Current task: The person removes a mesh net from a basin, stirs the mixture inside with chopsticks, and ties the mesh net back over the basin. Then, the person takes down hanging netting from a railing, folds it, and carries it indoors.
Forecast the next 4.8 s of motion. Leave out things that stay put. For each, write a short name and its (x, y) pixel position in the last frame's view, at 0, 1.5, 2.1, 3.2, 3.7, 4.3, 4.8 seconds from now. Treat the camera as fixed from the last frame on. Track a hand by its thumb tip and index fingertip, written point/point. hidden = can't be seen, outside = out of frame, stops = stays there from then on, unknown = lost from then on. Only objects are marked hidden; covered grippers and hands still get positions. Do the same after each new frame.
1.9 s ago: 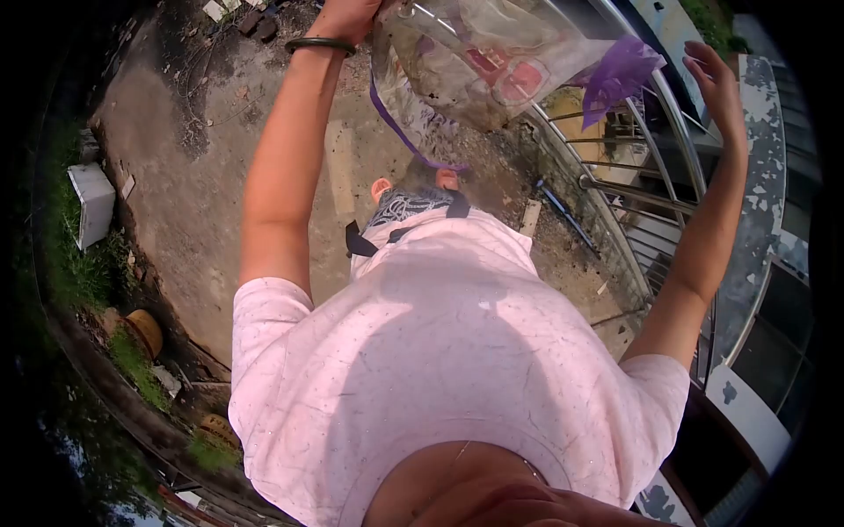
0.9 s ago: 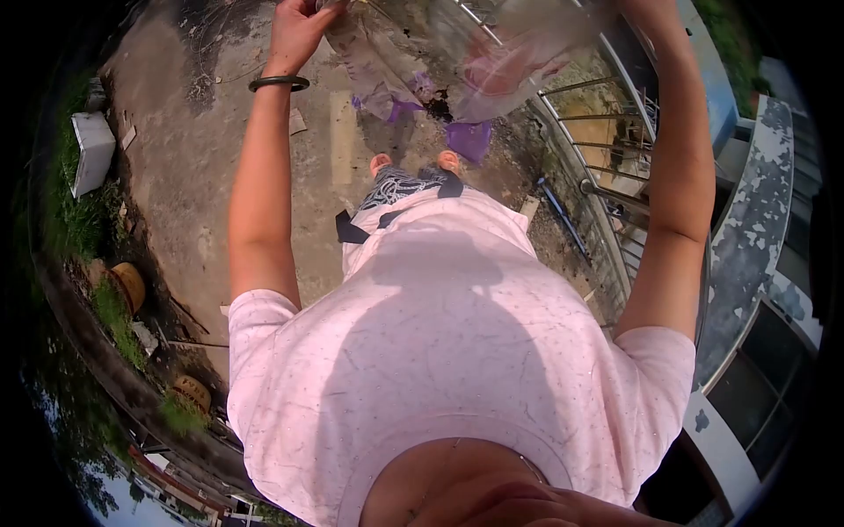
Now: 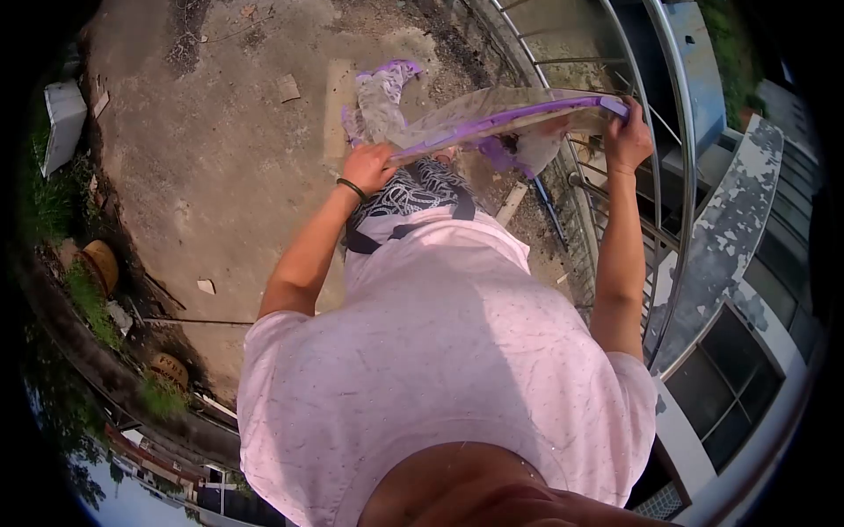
white mesh netting with purple trim: (488, 121) (630, 69) (685, 104) (614, 36) (554, 16) outside outside
left hand: (392, 168)/(386, 155) outside (650, 93)/(634, 78) (617, 15)/(611, 8) outside outside outside
right hand: (623, 111)/(628, 101) (719, 115)/(710, 109) (743, 91)/(735, 79) (631, 23)/(621, 19) outside outside outside

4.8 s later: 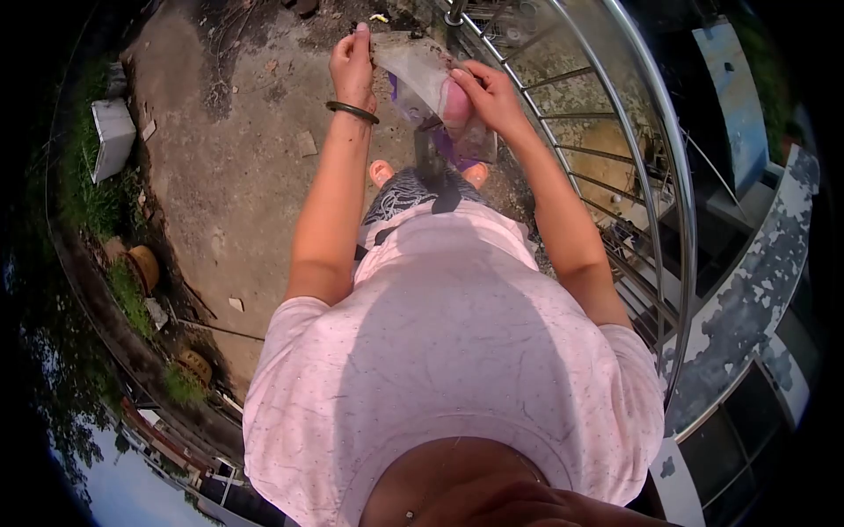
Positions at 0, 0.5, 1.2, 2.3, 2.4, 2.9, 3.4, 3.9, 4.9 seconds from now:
white mesh netting with purple trim: (433, 99) (434, 90) (349, 124) (408, 84) (414, 80) (465, 91) (505, 96) (485, 119) (466, 135)
left hand: (354, 31)/(360, 33) (393, 63)/(399, 66) (305, 43)/(351, 40) (297, 66)/(256, 44) (429, 103)/(387, 62) (400, 89)/(347, 43) (430, 92)/(419, 65) (414, 41)/(408, 33) (363, 103)/(349, 98)
right hand: (452, 81)/(451, 81) (465, 61)/(462, 48) (403, 120)/(403, 64) (427, 28)/(419, 29) (436, 30)/(427, 28) (519, 39)/(503, 23) (598, 62)/(583, 33) (545, 128)/(555, 114) (593, 152)/(590, 135)

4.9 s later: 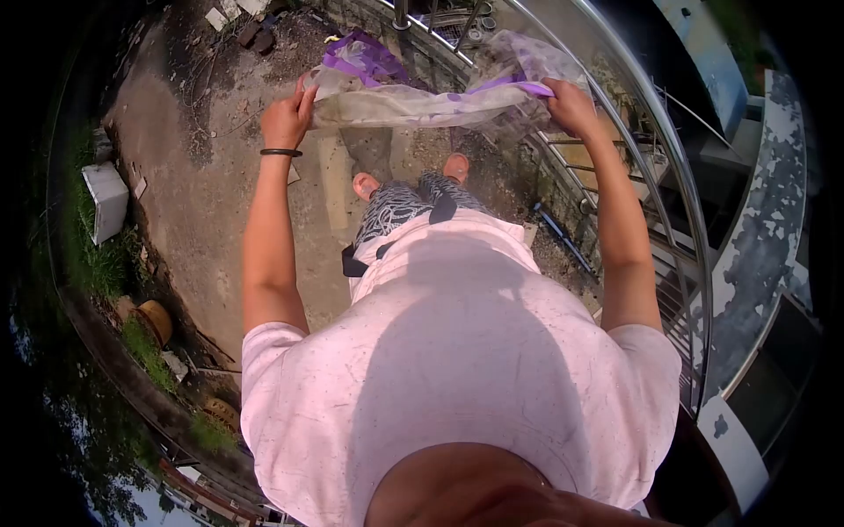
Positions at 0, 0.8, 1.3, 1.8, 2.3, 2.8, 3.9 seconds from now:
white mesh netting with purple trim: (429, 100) (608, 286) (631, 343) (637, 388) (659, 429) (668, 439) (676, 456)
left hand: (324, 93)/(312, 94) (542, 267)/(574, 244) (627, 349)/(648, 343) (656, 388)/(668, 386) (669, 431)/(677, 428) (680, 439)/(684, 437) (683, 455)/(684, 454)
right hand: (560, 86)/(553, 73) (633, 341)/(639, 322) (527, 403)/(524, 401) (557, 424)/(556, 421) (526, 442)/(523, 441) (585, 464)/(586, 462) (664, 459)/(663, 458)

